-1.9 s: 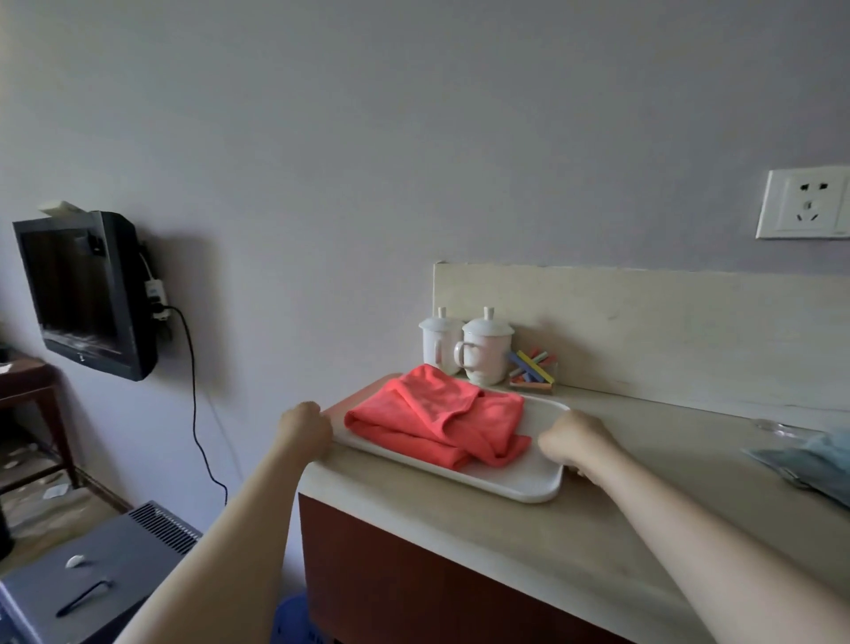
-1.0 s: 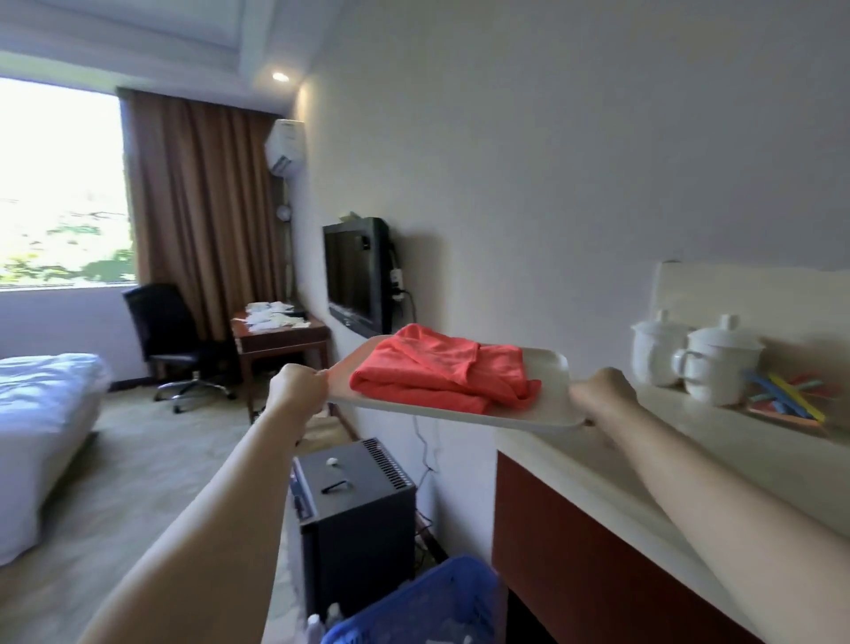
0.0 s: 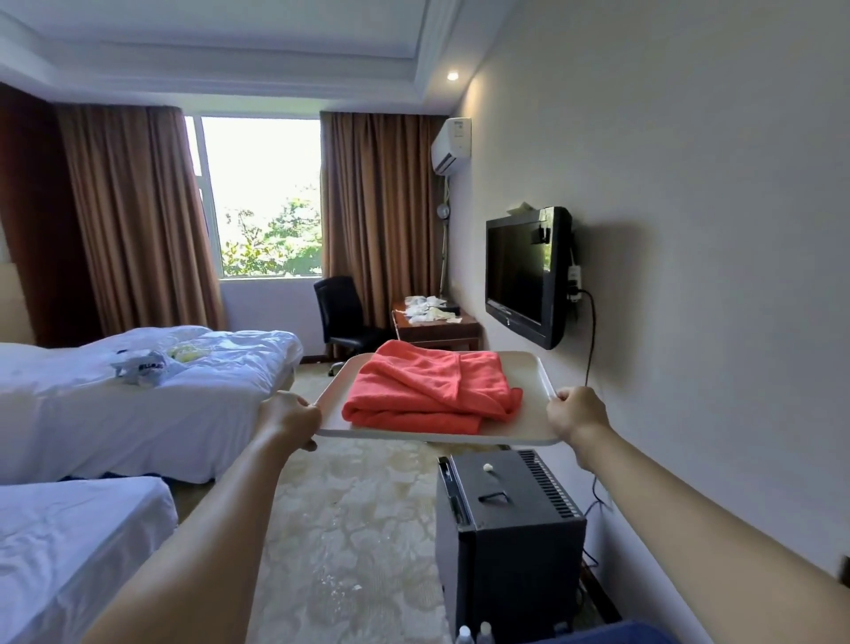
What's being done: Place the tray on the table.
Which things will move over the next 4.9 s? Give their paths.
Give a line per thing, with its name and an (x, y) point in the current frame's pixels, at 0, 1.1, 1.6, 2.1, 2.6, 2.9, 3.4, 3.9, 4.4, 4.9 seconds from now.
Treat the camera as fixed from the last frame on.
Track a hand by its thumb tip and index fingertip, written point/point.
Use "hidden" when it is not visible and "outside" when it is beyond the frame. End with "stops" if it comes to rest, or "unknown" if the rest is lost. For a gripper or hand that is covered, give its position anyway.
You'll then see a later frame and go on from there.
white tray with folded red cloth: (436, 398) (378, 337) (361, 317) (369, 305) (360, 299) (359, 298) (368, 293) (367, 292) (375, 295) (387, 310)
left hand: (311, 408)/(321, 425) (313, 344)/(312, 357) (312, 321)/(308, 331) (331, 308)/(328, 316) (325, 304)/(323, 309) (327, 302)/(325, 306) (340, 297)/(338, 301) (342, 295)/(341, 299) (353, 296)/(353, 299) (367, 312)/(367, 312)
right hand: (560, 404)/(557, 413) (439, 334)/(434, 342) (412, 320)/(408, 323) (412, 308)/(408, 310) (394, 303)/(391, 305) (390, 301)/(390, 304) (395, 294)/(396, 297) (391, 296)/(390, 296) (398, 299)/(398, 301) (404, 316)/(404, 317)

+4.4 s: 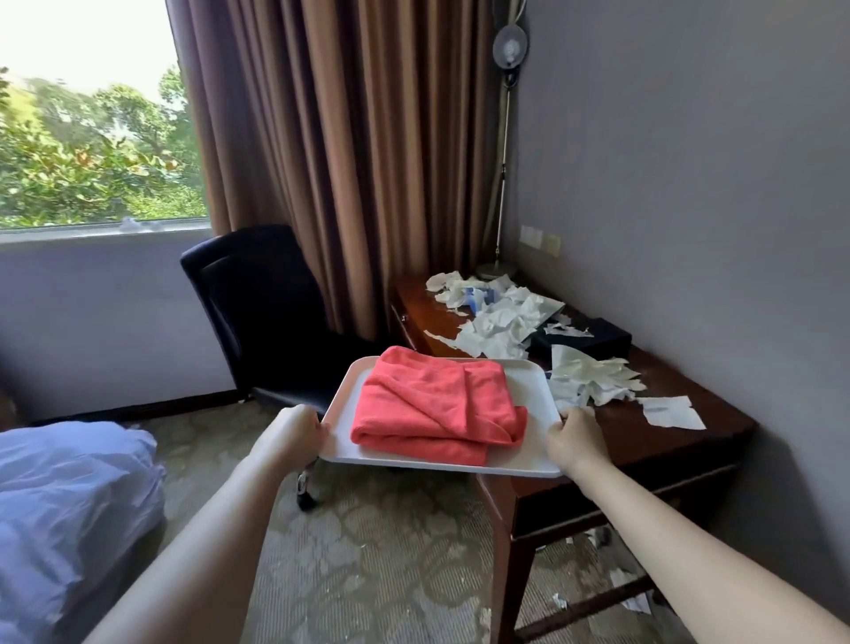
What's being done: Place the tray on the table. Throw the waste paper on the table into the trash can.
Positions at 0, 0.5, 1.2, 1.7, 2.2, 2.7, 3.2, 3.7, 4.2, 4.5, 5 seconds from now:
white tray with folded red cloth: (441, 416) (467, 455) (493, 467) (499, 469) (489, 483) (501, 479) (514, 475) stops
left hand: (312, 424)/(312, 449) (375, 425)/(374, 430) (406, 396)/(407, 399) (432, 385)/(423, 385) (429, 396)/(417, 398) (443, 391)/(432, 392) (453, 389)/(444, 396) (470, 366)/(474, 373) (509, 355)/(521, 346) (517, 358)/(530, 351) (536, 372)/(547, 363)
right hand: (559, 428)/(554, 428) (549, 464)/(553, 465) (528, 486)/(531, 487) (530, 487)/(539, 492) (511, 479)/(517, 490) (527, 494)/(535, 495) (540, 491)/(551, 495) (545, 457)/(571, 459) (542, 400)/(565, 394) (550, 404)/(571, 396) (567, 405)/(591, 398)

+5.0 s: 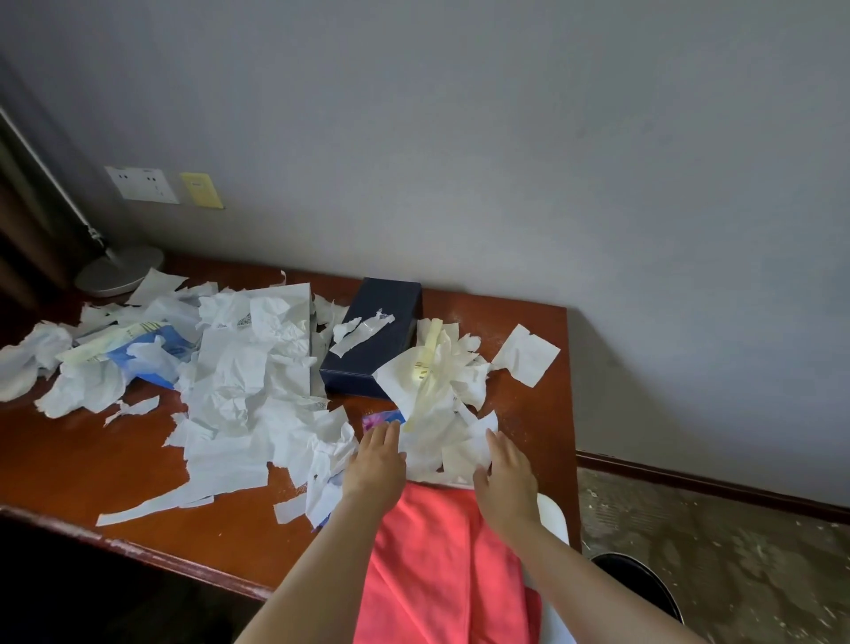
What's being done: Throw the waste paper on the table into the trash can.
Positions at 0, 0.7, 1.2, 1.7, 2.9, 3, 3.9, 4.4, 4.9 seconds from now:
bunch of waste paper with yellow wrapper strips: (438, 432) (431, 426) (433, 403) (436, 432) (427, 413) (427, 408) (453, 348) (486, 397) (615, 495)
left hand: (401, 445)/(396, 414) (411, 452)/(411, 433) (412, 417)/(422, 415) (412, 455)/(414, 448) (416, 451)/(431, 433) (417, 443)/(431, 438) (470, 378)/(455, 359) (496, 438)/(485, 435) (629, 560)/(610, 522)
right hand: (481, 461)/(490, 424) (429, 467)/(448, 427) (455, 431)/(437, 419) (440, 488)/(440, 467) (412, 426)/(412, 413) (418, 423)/(417, 413) (441, 349)/(441, 346) (468, 404)/(470, 386) (593, 489)/(586, 473)

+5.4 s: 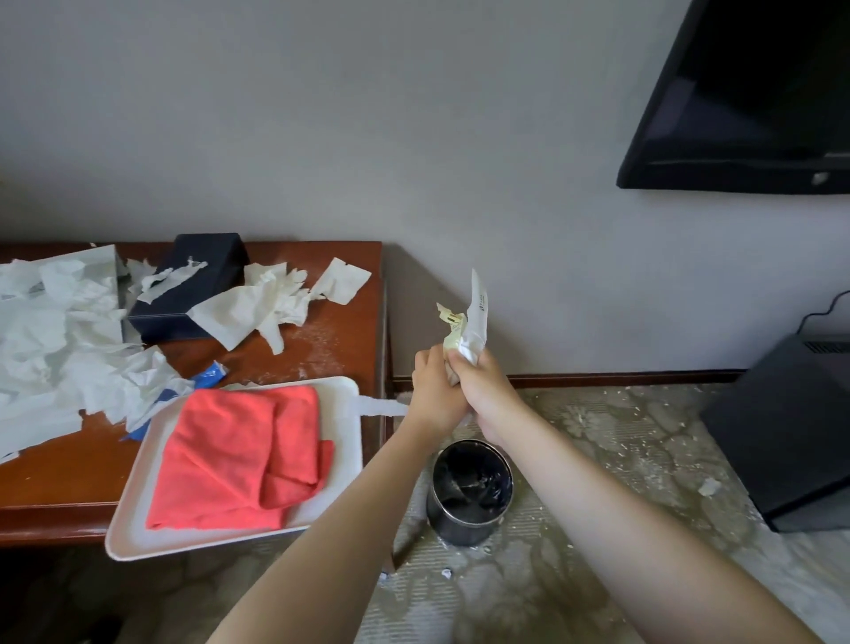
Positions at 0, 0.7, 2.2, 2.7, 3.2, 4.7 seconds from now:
bunch of waste paper with yellow wrapper strips: (462, 343) (561, 341) (477, 480) (467, 498) stops
left hand: (471, 374)/(461, 363) (568, 372)/(561, 359) (481, 489)/(485, 490) (472, 503)/(462, 499) (455, 487)/(449, 481) (471, 493)/(461, 489)
right hand: (451, 346)/(452, 339) (552, 345)/(546, 341) (474, 489)/(468, 488) (473, 500)/(474, 503) (475, 495)/(476, 493) (470, 496)/(477, 484)

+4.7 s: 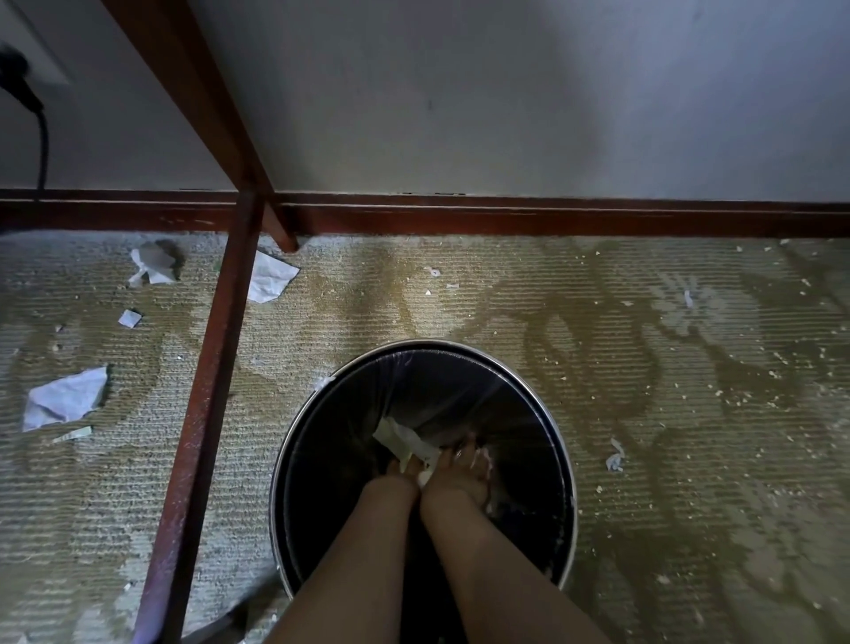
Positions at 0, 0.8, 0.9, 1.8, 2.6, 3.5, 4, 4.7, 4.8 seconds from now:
left hand: (432, 466)/(412, 448) (401, 500)/(399, 494) (411, 516)/(407, 521) unknown
right hand: (432, 468)/(454, 435) (431, 495)/(451, 441) (434, 508)/(452, 448) unknown

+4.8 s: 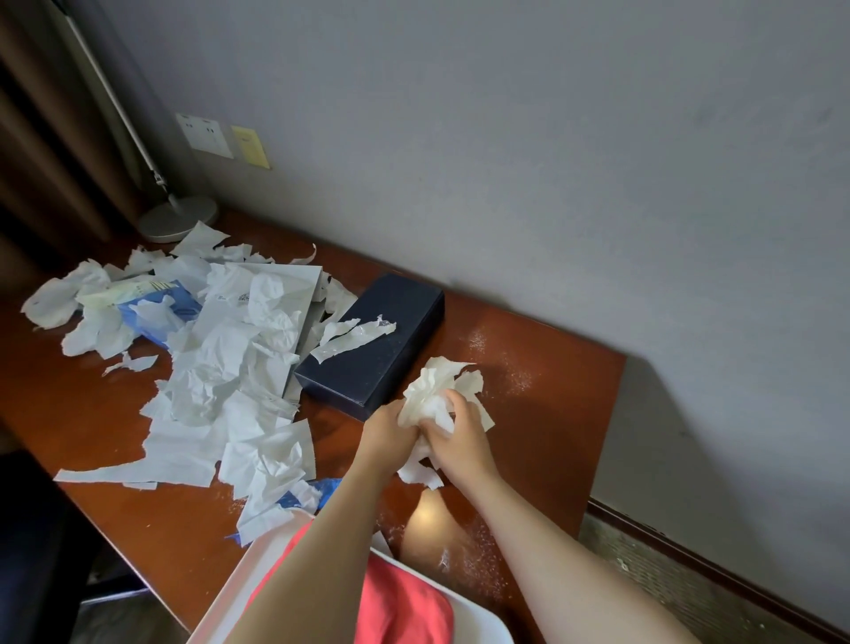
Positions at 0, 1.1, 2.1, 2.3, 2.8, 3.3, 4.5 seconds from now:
crumpled white tissue bunch: (434, 402) (428, 385) (408, 390) (412, 404) (474, 474) (607, 626) outside
left hand: (411, 419)/(415, 423) (400, 403)/(403, 384) (415, 404)/(426, 400) (417, 421)/(429, 417) (469, 507)/(487, 487) outside/(613, 638) outside
right hand: (424, 414)/(441, 385) (420, 408)/(426, 386) (411, 399)/(409, 393) (419, 416)/(415, 411) (488, 500)/(477, 489) (615, 642)/(605, 636) outside

